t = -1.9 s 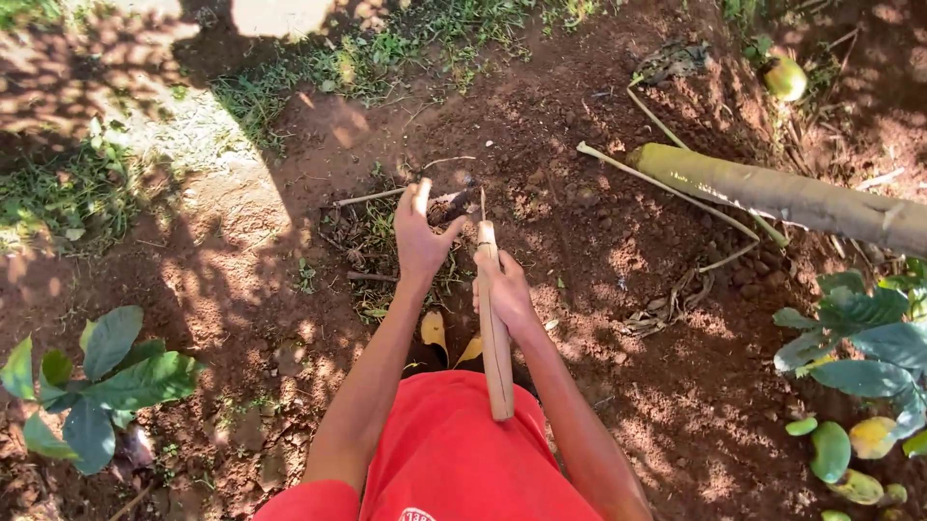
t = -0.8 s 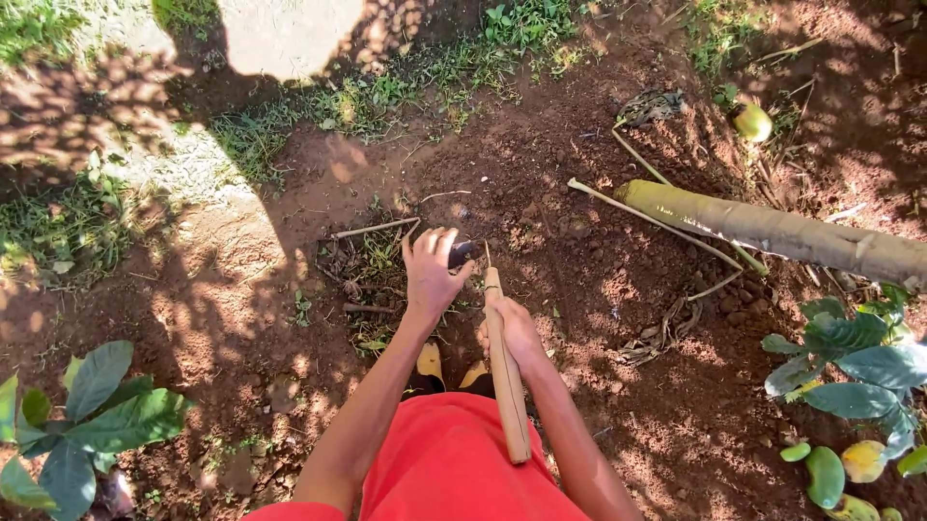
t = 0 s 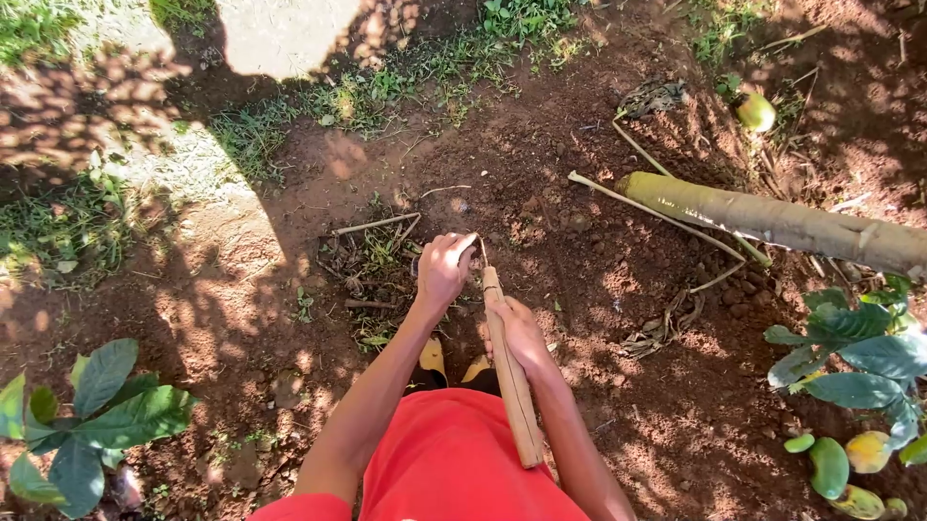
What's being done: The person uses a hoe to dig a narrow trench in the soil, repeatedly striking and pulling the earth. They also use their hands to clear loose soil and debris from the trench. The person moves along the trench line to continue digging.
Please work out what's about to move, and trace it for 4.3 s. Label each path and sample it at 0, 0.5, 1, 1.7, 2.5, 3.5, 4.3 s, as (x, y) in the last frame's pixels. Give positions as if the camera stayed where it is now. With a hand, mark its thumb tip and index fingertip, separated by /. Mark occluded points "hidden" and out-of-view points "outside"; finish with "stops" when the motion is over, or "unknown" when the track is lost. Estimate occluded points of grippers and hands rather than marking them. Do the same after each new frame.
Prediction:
small hand hoe with wooden handle: (497, 321) (504, 309) (501, 316) (488, 317) (494, 320) (491, 314) (606, 440)
left hand: (470, 250)/(471, 243) (450, 242)/(436, 230) (432, 247)/(437, 238) (448, 257)/(414, 237) (418, 272)/(415, 253) (434, 263)/(429, 241) (396, 296)/(393, 290)
right hand: (494, 300)/(490, 310) (502, 289)/(495, 300) (499, 294)/(491, 304) (484, 295)/(479, 309) (490, 295)/(484, 312) (476, 297)/(476, 308) (619, 413)/(612, 425)

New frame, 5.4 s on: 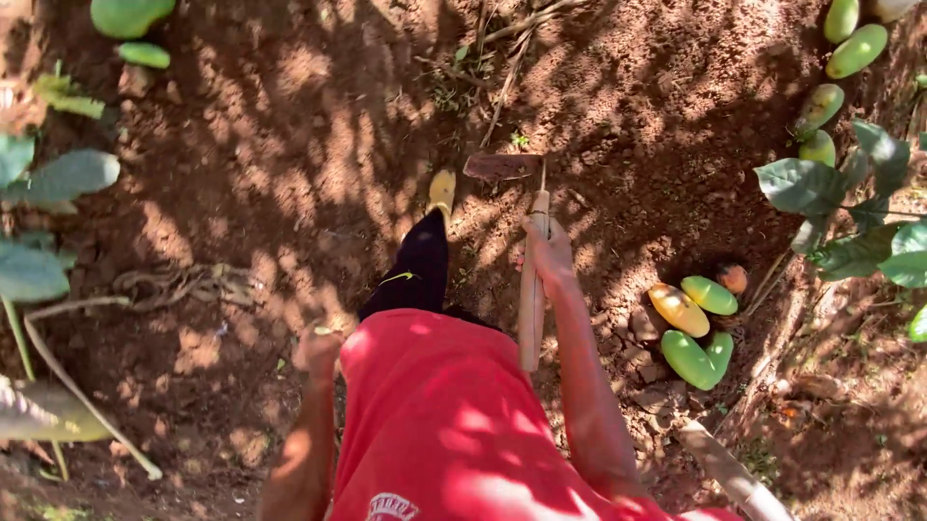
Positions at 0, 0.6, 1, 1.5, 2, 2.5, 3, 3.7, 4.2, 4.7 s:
small hand hoe with wooden handle: (537, 240) outside outside outside outside outside outside outside hidden hidden
left hand: (341, 318)/(315, 306) outside outside outside outside outside outside outside unknown
right hand: (531, 224)/(534, 226) outside outside outside outside outside outside outside unknown

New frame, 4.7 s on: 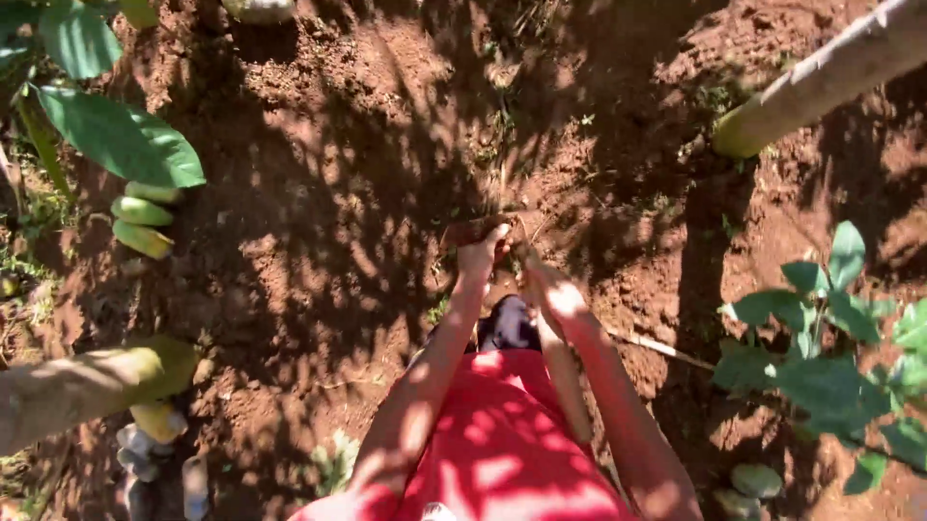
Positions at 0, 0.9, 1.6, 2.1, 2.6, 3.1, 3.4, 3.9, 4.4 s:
small hand hoe with wooden handle: (542, 307) outside outside outside outside outside outside outside outside
left hand: (503, 233)/(494, 235) outside outside outside outside outside outside outside outside
right hand: (530, 270)/(526, 284) outside outside outside outside outside outside outside outside

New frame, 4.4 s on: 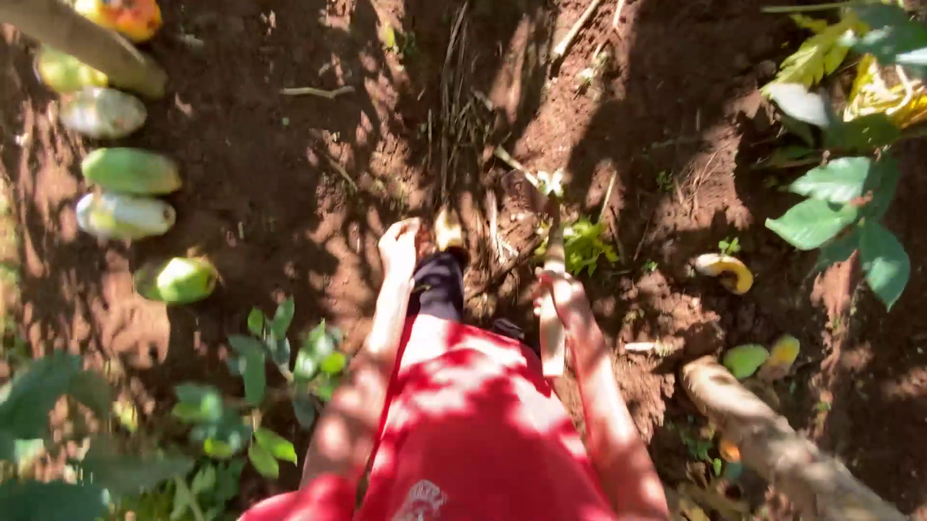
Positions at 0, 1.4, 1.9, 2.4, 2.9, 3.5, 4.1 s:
small hand hoe with wooden handle: (553, 282) outside outside outside outside outside outside
left hand: (416, 232)/(417, 236) outside outside outside outside outside outside
right hand: (525, 289)/(525, 297) outside outside outside outside outside outside

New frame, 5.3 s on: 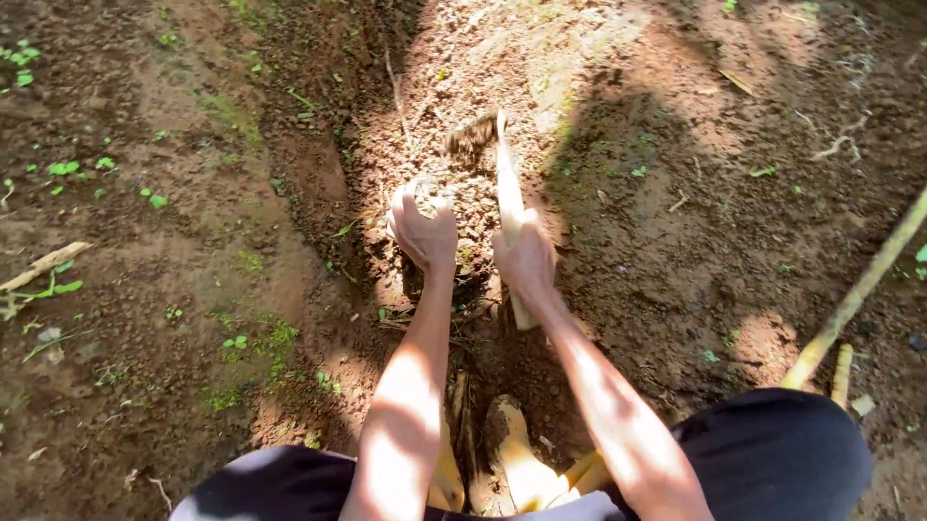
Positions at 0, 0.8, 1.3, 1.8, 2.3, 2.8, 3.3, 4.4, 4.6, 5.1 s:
small hand hoe with wooden handle: (510, 205) (477, 149) (425, 154) (496, 158) (479, 178) (510, 214) (499, 187) (532, 213) (536, 222) (524, 231)
left hand: (437, 210)/(409, 199) (404, 254)/(385, 227) (405, 243)/(391, 230) (424, 232)/(397, 226) (486, 274)/(461, 223) (474, 273)/(459, 221) (458, 277)/(447, 222) (437, 265)/(450, 197) (442, 268)/(444, 198) (457, 280)/(426, 278)
right hand: (499, 240)/(510, 238) (482, 193)/(504, 181) (428, 195)/(442, 180) (487, 197)/(508, 186) (477, 212)/(497, 202) (502, 242)/(522, 229) (488, 226)/(505, 204) (518, 231)/(512, 230) (523, 253)/(539, 230) (503, 250)/(531, 232)

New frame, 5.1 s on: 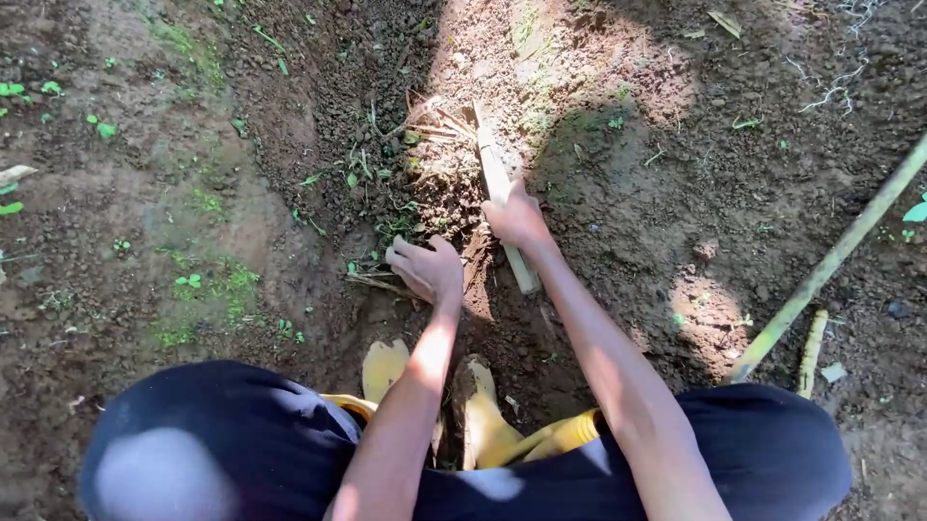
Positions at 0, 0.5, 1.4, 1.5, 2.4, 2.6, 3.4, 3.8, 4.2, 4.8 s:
small hand hoe with wooden handle: (498, 191) (495, 203) (497, 214) (499, 212) (494, 221) (492, 220) (483, 225) (482, 222) (484, 227) (494, 225)
left hand: (432, 242)/(401, 239) (430, 183)/(422, 231) (438, 172)/(415, 200) (407, 190)/(379, 195) (434, 168)/(392, 184) (452, 163)/(402, 176) (431, 154)/(398, 155) (469, 155)/(438, 147) (428, 163)/(406, 155) (450, 190)/(426, 215)
right hand: (474, 209)/(507, 194) (472, 239)/(497, 228) (486, 224)/(503, 220) (487, 205)/(501, 207) (478, 209)/(489, 221) (479, 207)/(490, 219) (467, 207)/(478, 225) (486, 212)/(477, 232) (473, 210)/(482, 224) (485, 202)/(497, 209)

